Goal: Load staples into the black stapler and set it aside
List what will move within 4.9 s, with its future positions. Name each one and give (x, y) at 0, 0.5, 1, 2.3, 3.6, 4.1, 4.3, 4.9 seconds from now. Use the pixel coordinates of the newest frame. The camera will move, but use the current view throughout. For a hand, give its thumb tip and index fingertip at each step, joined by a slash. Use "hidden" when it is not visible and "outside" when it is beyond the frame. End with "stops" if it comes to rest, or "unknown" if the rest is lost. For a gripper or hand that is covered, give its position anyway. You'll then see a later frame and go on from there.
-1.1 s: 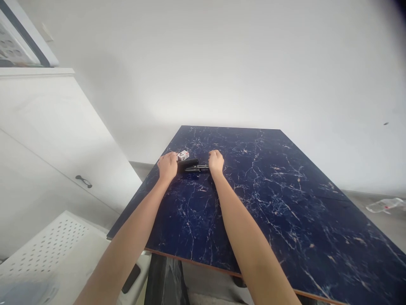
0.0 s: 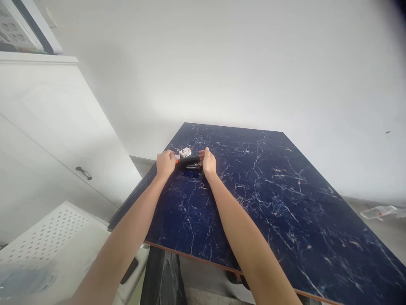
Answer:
black stapler: (190, 162) (190, 161) (192, 159) (188, 158) (195, 159) (237, 178) stops
red and white staple box: (177, 157) (179, 161) (224, 195) stops
left hand: (171, 154)/(176, 154) (174, 148)/(177, 147) (184, 152)/(188, 151) (189, 161)/(188, 154) (195, 165)/(196, 156) (228, 176)/(231, 167) (218, 172)/(219, 167) (217, 174)/(215, 164)
right hand: (208, 147)/(199, 153) (203, 148)/(198, 155) (205, 149)/(197, 154) (200, 148)/(193, 154) (218, 151)/(208, 152) (256, 165)/(245, 164) (246, 182)/(240, 172) (245, 186)/(244, 184)

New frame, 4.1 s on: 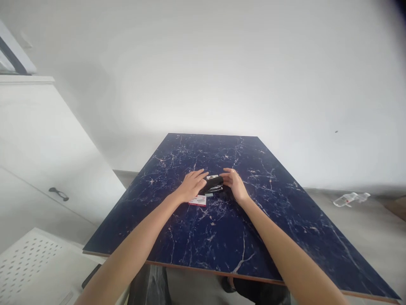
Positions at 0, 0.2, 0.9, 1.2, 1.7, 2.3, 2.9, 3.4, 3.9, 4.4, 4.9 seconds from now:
silver strip of staples: (209, 195) (209, 195) (209, 195) (209, 195) (216, 187) (225, 178) (223, 176) (214, 182) (218, 178) (225, 185) (224, 186)
left hand: (206, 182)/(209, 173) (198, 179)/(200, 174) (197, 181)/(196, 172) (197, 180)/(198, 175) (200, 182)/(202, 177) (196, 187)/(203, 177) (200, 185)/(205, 174) (210, 186)/(213, 183) (206, 183)/(208, 180) stops
right hand: (230, 170)/(222, 169) (222, 186)/(217, 177) (222, 189)/(222, 188) (241, 180)/(235, 177) (210, 196)/(206, 197) (228, 177)/(223, 176) (225, 176)/(222, 177) (215, 182)/(211, 184) (219, 180)/(217, 177) (226, 187)/(226, 185) (225, 187)/(225, 187)

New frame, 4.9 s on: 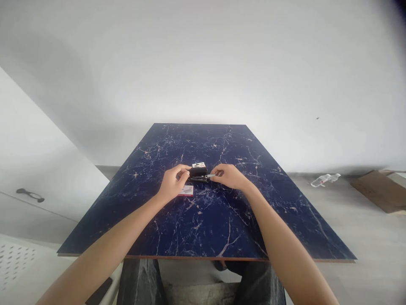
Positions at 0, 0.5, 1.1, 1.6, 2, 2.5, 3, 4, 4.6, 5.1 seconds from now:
black stapler: (198, 173) (196, 174) (193, 174) (189, 176) (187, 175) (201, 172) (200, 174) (202, 176) stops
red and white staple box: (187, 191) (187, 191) (187, 191) (187, 191) (187, 191) (187, 191) (187, 191) (187, 191) (182, 201) (187, 193)
red and white staple box: (185, 169) (185, 169) (185, 169) (185, 169) (185, 169) (185, 169) (185, 169) (190, 193) (188, 192) (190, 187)
left hand: (188, 173)/(191, 170) (184, 169)/(188, 168) (184, 168)/(190, 168) (187, 172)/(190, 169) (190, 179)/(189, 167) (180, 165)/(185, 163) (189, 167)/(193, 161) (195, 176)/(200, 170) (173, 208)/(182, 194) (194, 186)/(179, 193)
right hand: (211, 177)/(212, 177) (211, 181)/(211, 174) (198, 192)/(208, 190) (194, 195)/(201, 195) (192, 193)/(198, 195) (211, 176)/(214, 179) (205, 166)/(205, 161) (201, 172)/(205, 159) (201, 172)/(210, 157) (201, 172)/(208, 158)

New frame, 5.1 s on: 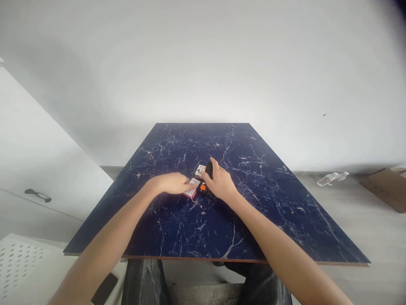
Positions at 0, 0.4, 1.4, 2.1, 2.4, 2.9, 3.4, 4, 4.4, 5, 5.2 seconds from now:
black stapler: (207, 175) (207, 177) (208, 178) (208, 177) (208, 176) (208, 172) (236, 157) (280, 156) (282, 162) stops
red and white staple box: (190, 193) (193, 192) (197, 188) (199, 189) (199, 187) (201, 186) (229, 180) (257, 174) (272, 170) stops
red and white staple box: (193, 186) (195, 186) (197, 182) (200, 183) (199, 182) (201, 181) (234, 172) (269, 163) (271, 166) stops
small white printed box: (200, 171) (197, 171) (199, 170) (199, 170) (199, 169) (200, 170) (233, 158) (276, 157) (272, 157) (266, 158) (266, 158)
left hand: (198, 186)/(183, 192) (192, 199)/(200, 163) (200, 198)/(203, 160) (200, 198)/(202, 161) (200, 198)/(202, 160) (204, 196)/(204, 159) (242, 178)/(234, 150) (276, 170)/(277, 151) (237, 149)/(243, 149) (185, 155)/(190, 156) (202, 168)/(204, 168)
right hand: (204, 171)/(211, 157) (204, 172)/(210, 159) (207, 172)/(206, 165) (206, 170)/(208, 166) (206, 170)/(208, 165) (205, 175)/(207, 160) (238, 156)/(239, 149) (296, 154)/(293, 151) (260, 152)/(262, 140) (225, 165)/(222, 153) (218, 170)/(216, 164)

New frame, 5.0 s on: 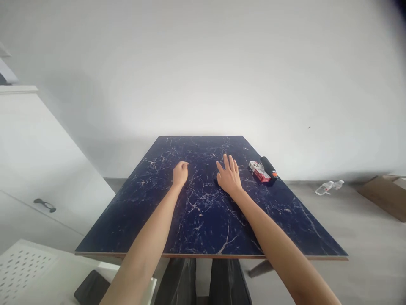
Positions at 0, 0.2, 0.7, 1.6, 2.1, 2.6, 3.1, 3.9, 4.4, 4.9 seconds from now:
black stapler: (269, 169) (269, 169) (269, 169) (269, 169) (267, 165) (249, 165) (175, 167) (171, 174) (175, 172) (169, 172)
red and white staple box: (261, 173) (261, 173) (261, 173) (261, 173) (258, 173) (240, 174) (171, 175) hidden hidden hidden
small white printed box: (254, 165) (254, 165) (254, 165) (254, 165) (254, 167) (237, 166) (166, 168) (161, 167) (165, 167) (159, 162)
left hand: (185, 164)/(189, 165) (200, 175)/(202, 176) (201, 175)/(200, 170) (200, 175)/(200, 172) (199, 176)/(199, 172) (168, 170)/(166, 163) (165, 171)/(165, 162) (167, 169)/(171, 171) (173, 174)/(173, 169) (162, 178)/(162, 175)
right hand: (220, 173)/(218, 162) (215, 178)/(213, 172) (215, 178)/(213, 173) (216, 179)/(214, 174) (261, 166)/(276, 162) (247, 170)/(250, 167) (172, 177)/(179, 168) (177, 173)/(178, 169) (183, 162)/(178, 164) (183, 172)/(180, 169)

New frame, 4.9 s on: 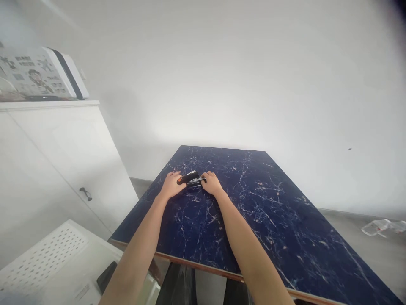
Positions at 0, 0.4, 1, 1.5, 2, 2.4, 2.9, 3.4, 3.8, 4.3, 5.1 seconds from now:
red and white staple box: hidden hidden (166, 179) (166, 179) (166, 179) (165, 179) (168, 185) (171, 190) (174, 188) hidden hidden
left hand: (184, 184)/(184, 181) (179, 174)/(178, 172) (188, 179)/(187, 173) (188, 182)/(188, 175) (186, 178)/(185, 173) (177, 171)/(181, 171) (175, 173)/(178, 177) (167, 181)/(167, 184) (168, 179)/(169, 184) (168, 180)/(170, 178) (181, 169)/(181, 166)
right hand: (204, 181)/(201, 178) (202, 185)/(198, 181) (208, 177)/(206, 175) (202, 183)/(200, 182) (196, 183)/(193, 175) (197, 178)/(194, 166) (194, 181)/(192, 170) (189, 185)/(190, 167) (188, 182)/(189, 169) (192, 180)/(191, 171) (186, 188)/(185, 185)

